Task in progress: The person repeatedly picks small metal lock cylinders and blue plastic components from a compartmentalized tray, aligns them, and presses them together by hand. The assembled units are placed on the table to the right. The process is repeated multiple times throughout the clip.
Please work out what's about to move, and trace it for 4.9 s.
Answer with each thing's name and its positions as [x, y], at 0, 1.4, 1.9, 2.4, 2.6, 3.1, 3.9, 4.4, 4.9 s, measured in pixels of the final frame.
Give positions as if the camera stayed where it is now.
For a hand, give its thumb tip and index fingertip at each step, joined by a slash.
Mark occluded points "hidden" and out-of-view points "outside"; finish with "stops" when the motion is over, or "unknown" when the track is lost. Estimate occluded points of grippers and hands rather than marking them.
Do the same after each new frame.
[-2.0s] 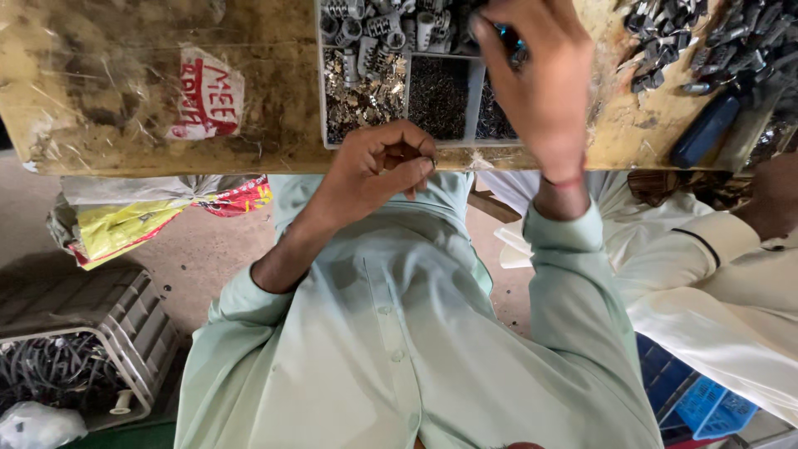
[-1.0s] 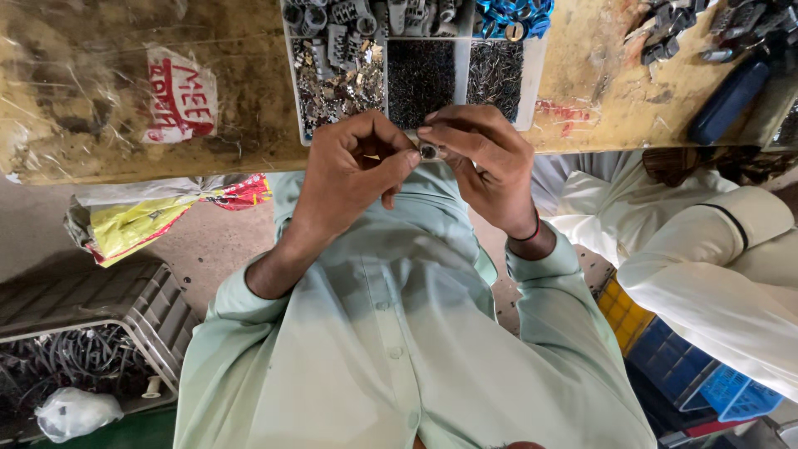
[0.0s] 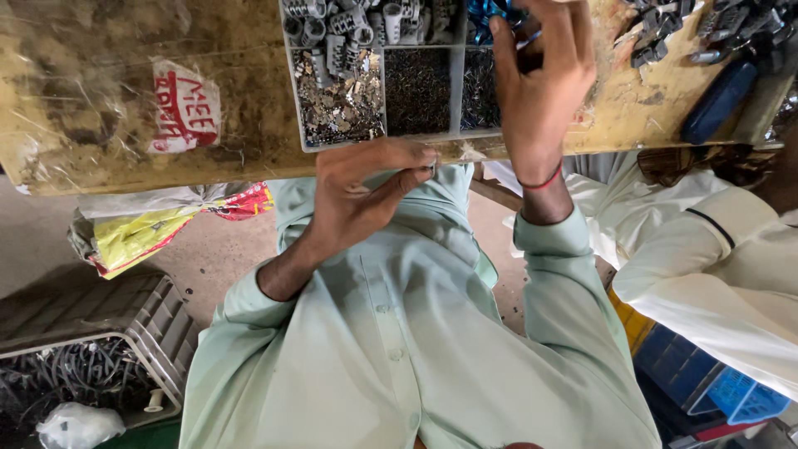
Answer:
bunch of black-headed keys: hidden hidden hidden [660, 37] [543, 142] [496, 153] [580, 91] stops
grey metal lock cylinder: [430, 163] [425, 157] [403, 132] [411, 137] [444, 150] [456, 151] hidden hidden hidden
blue round cap: hidden [431, 154] [410, 131] [416, 138] [451, 149] hidden hidden hidden hidden
left hand: [422, 170]/[424, 159] [425, 162]/[430, 136] [409, 142]/[409, 117] [416, 146]/[423, 121] [441, 158]/[457, 130] [444, 172]/[458, 142] [360, 129]/[351, 112] [348, 125]/[337, 119] [350, 123]/[338, 114]
right hand: [502, 31]/[521, 16] [435, 152]/[433, 127] unknown

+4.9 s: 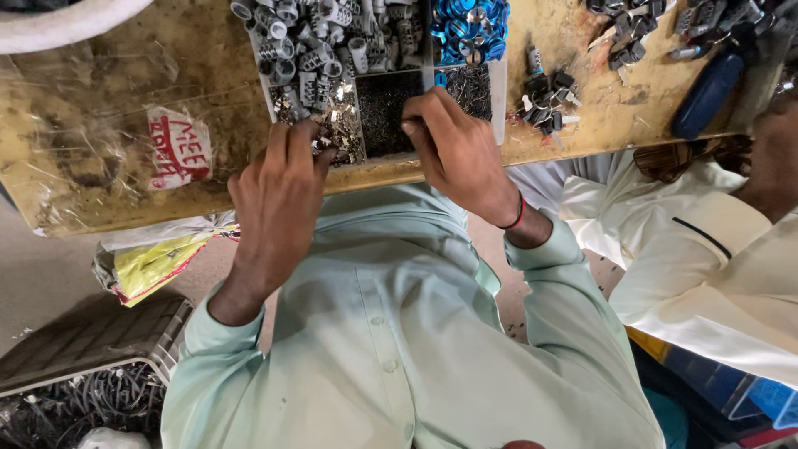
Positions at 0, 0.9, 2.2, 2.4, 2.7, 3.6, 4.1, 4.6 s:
left hand: [324, 152]/[311, 144] [333, 166]/[323, 162] [402, 196]/[403, 183] [403, 208]/[400, 199] [384, 170]/[380, 167] [402, 161]/[403, 157] [395, 167]/[401, 165] [398, 183]/[402, 180]
right hand: [407, 127]/[410, 113] [412, 149]/[417, 143] [415, 192]/[433, 171] [422, 201]/[417, 166] [471, 116]/[478, 109] [426, 161]/[432, 159] [416, 172]/[420, 168] [418, 181]/[417, 175]

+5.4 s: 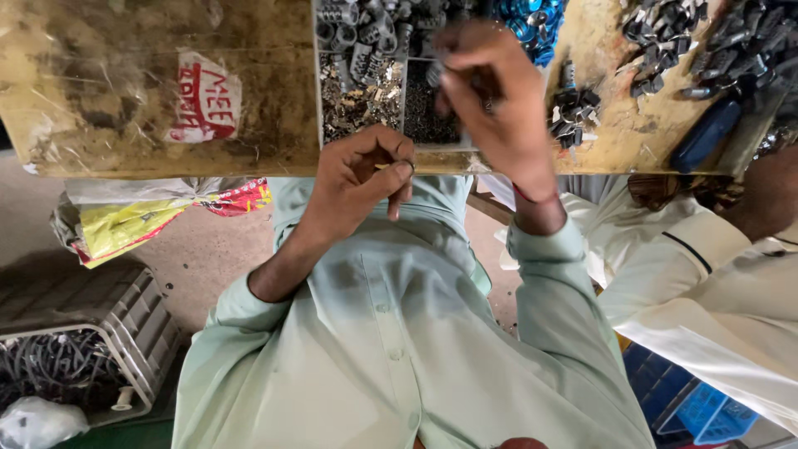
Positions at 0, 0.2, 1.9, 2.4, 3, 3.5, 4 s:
grey metal lock cylinder: [435, 75] [435, 150] [409, 146] [414, 157] [432, 147] [423, 161] [418, 164]
blue round cap: hidden hidden hidden hidden [525, 96] [428, 162] [423, 164]
left hand: [404, 164]/[409, 163] [418, 160]/[417, 163] [407, 155]/[403, 147] [412, 162]/[416, 149] [417, 168]/[435, 154] [412, 176]/[425, 157] [423, 170]/[428, 153]
right hand: [443, 73]/[458, 53] [433, 161]/[435, 123] unknown

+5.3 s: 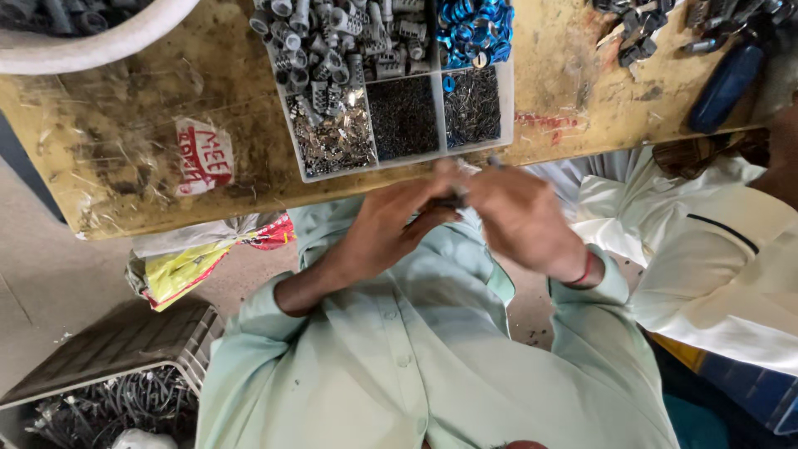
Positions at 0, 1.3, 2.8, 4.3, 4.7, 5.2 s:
bunch of black-headed keys: [471, 193] [589, 101] stops
left hand: [444, 219]/[448, 178] [376, 164]/[372, 155] [404, 195]/[404, 188] [396, 170]/[396, 164] [412, 169]/[411, 160] [415, 176]/[418, 172]
right hand: [492, 195]/[460, 177] [439, 125]/[439, 126] [447, 161]/[450, 152] [485, 108]/[487, 101] [436, 171]/[440, 159] [432, 184]/[434, 175]

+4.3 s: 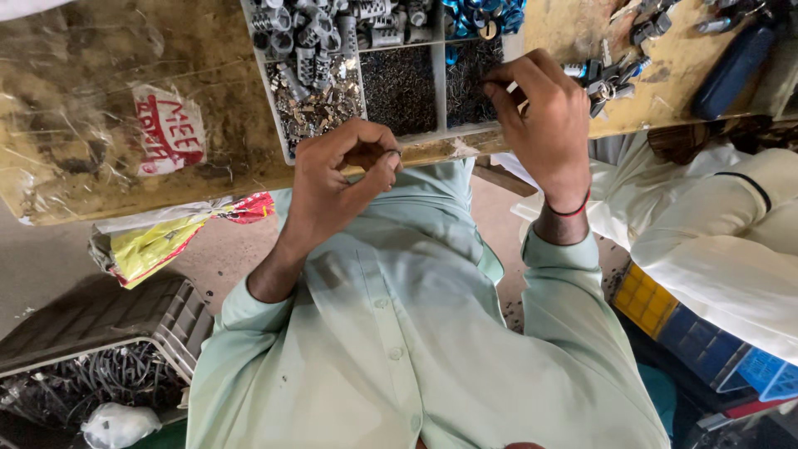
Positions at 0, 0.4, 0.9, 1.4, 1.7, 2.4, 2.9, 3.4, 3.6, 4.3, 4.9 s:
grey metal lock cylinder: hidden hidden hidden hidden hidden [413, 145] [410, 159] [413, 166] [413, 166] [420, 161] [407, 178]
left hand: [392, 157]/[392, 151] [410, 156]/[409, 147] [413, 165]/[417, 160] [414, 179]/[414, 174] [395, 179]/[399, 177] [381, 165]/[387, 160] [395, 164]/[387, 167] [400, 169]/[391, 172] [401, 167]/[392, 171] [418, 174]/[410, 154] [402, 180]/[404, 173]
right hand: [490, 89]/[493, 81] [435, 158]/[440, 146] [430, 173]/[433, 163] [421, 189]/[435, 175] [422, 155]/[430, 130] [416, 154]/[406, 121] [430, 151]/[409, 145] [433, 157]/[413, 152] [439, 160]/[416, 156] [423, 172]/[420, 144] [453, 74]/[462, 64]

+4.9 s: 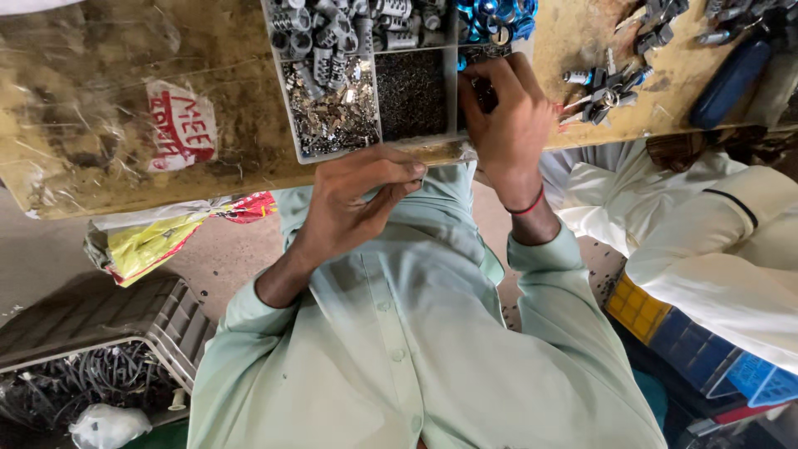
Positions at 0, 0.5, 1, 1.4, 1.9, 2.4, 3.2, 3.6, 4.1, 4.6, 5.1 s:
bunch of black-headed keys: [603, 91] [603, 91] [603, 91] [603, 91] [634, 79] [515, 169] [499, 169] [576, 71] [565, 80] stops
grey metal lock cylinder: [418, 178] [417, 169] [421, 166] [432, 194] [417, 163] [445, 171] [456, 171] hidden hidden hidden hidden
blue round cap: [461, 62] [478, 85] [427, 166] [439, 193] [427, 163] [454, 170] hidden hidden hidden hidden hidden
left hand: [412, 180]/[416, 173] [412, 184]/[414, 174] [408, 184]/[416, 169] [435, 199]/[433, 174] [425, 169]/[429, 148] [446, 184]/[457, 149] [466, 186]/[468, 138] [353, 131]/[350, 117] [336, 143]/[334, 131] [351, 144]/[343, 125] [400, 141]/[403, 124]
right hand: [464, 76]/[473, 67] [480, 92]/[488, 77] [440, 159]/[445, 150] [437, 195]/[438, 155] [637, 89]/[653, 78] [483, 172]/[489, 144] [497, 165]/[496, 130] [570, 55]/[568, 40] [443, 95]/[448, 89] [440, 106]/[441, 113] [446, 118]/[441, 130]

